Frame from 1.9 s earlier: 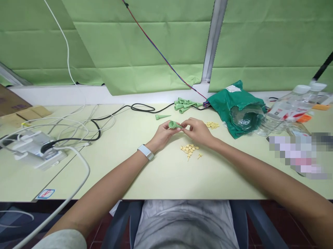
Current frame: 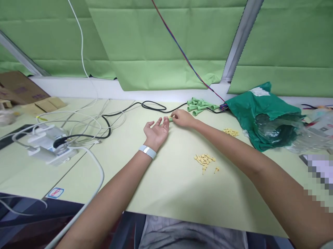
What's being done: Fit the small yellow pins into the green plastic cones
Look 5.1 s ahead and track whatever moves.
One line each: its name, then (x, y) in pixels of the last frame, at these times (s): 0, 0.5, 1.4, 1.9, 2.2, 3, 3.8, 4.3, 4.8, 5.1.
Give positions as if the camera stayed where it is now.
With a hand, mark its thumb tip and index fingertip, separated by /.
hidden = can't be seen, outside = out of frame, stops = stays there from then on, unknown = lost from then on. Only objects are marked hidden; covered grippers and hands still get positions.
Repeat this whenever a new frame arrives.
green plastic cone: (171, 119) (177, 126) (195, 128) (201, 134) (202, 133) (203, 134) (204, 137) (203, 136) (201, 134) (201, 134)
left hand: (156, 121)/(159, 117) (171, 121)/(168, 119) (195, 131)/(194, 120) (201, 137)/(200, 134) (203, 135)/(201, 131) (203, 136)/(203, 129) (202, 137)/(203, 130) (201, 136)/(203, 129) (200, 135)/(200, 130) (200, 135)/(199, 132)
right hand: (174, 118)/(171, 117) (181, 131)/(177, 124) (194, 132)/(195, 138) (199, 138)/(203, 146) (201, 136)/(200, 140) (202, 136)/(199, 136) (201, 139)/(202, 139) (200, 139)/(202, 137) (205, 133)/(201, 136) (204, 134)/(201, 133)

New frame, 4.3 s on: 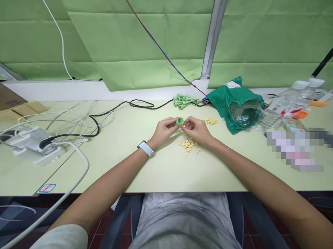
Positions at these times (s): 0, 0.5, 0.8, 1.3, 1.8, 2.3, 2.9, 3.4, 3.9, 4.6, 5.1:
right hand: (181, 129)/(183, 127) (185, 123)/(183, 126) (185, 123)/(182, 124) (185, 122)/(182, 123) (183, 127)/(183, 125) (186, 136)/(183, 136) (184, 128)/(183, 128) (183, 124)/(185, 123) stops

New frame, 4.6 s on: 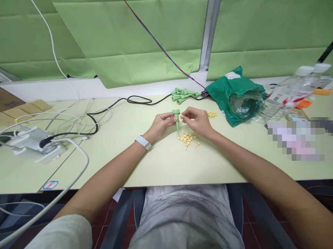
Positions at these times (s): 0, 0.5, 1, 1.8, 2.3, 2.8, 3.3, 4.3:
green plastic cone: (177, 118) (176, 118) (176, 119) (170, 114) (170, 114) (170, 114) (171, 114) (180, 109)
left hand: (179, 119)/(180, 117) (178, 119)/(180, 118) (177, 118)/(177, 117) (171, 114)/(172, 112) (172, 115)/(173, 112) (172, 115)/(173, 113) (172, 115)/(173, 113) (174, 118)/(174, 111)
right hand: (179, 118)/(184, 118) (180, 117)/(185, 118) (183, 118)/(186, 118) (202, 110)/(198, 110) (211, 116)/(207, 116) (211, 117)/(207, 115) (210, 115)/(207, 114) (189, 112)/(187, 113)

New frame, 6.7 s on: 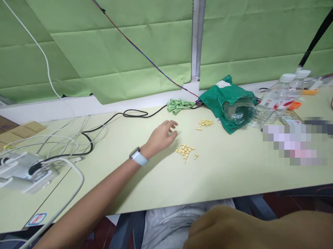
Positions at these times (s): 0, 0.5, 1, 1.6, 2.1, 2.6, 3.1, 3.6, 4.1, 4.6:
green plastic cone: hidden (177, 111) (177, 113) (170, 127) (164, 124) (164, 126) (165, 125) (169, 126) (174, 129) (175, 130)
small yellow pin: (199, 129) (199, 129) (199, 129) (196, 128) (193, 129) (193, 125) (191, 126) (181, 124) (177, 129) (178, 129)

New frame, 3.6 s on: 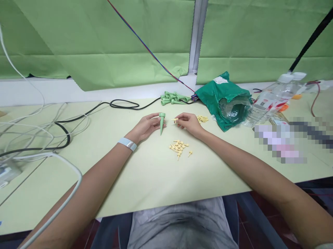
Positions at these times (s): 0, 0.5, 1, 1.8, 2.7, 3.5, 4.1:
green plastic cone: (162, 121) (167, 125) stops
small yellow pin: (176, 120) (172, 125) (172, 125) (172, 127) (170, 126) hidden hidden
left hand: (162, 119)/(163, 115) (167, 123)/(168, 118) (168, 124)/(169, 121) (167, 127)/(170, 122) stops
right hand: (175, 122)/(175, 121) (173, 124)/(173, 123) (174, 125)/(175, 122) (172, 126)/(174, 125) (168, 127)/(174, 126) stops

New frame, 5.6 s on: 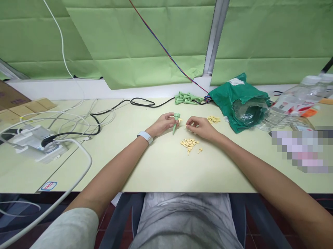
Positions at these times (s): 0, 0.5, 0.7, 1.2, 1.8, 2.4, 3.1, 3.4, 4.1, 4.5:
left hand: (179, 122)/(179, 118) (180, 121)/(180, 120) (180, 122)/(180, 120) (181, 124)/(182, 120) (181, 125)/(184, 119) (181, 124)/(182, 119) (181, 124)/(183, 119) (184, 124)/(183, 122) (185, 124)/(184, 123) (185, 126)/(185, 116)

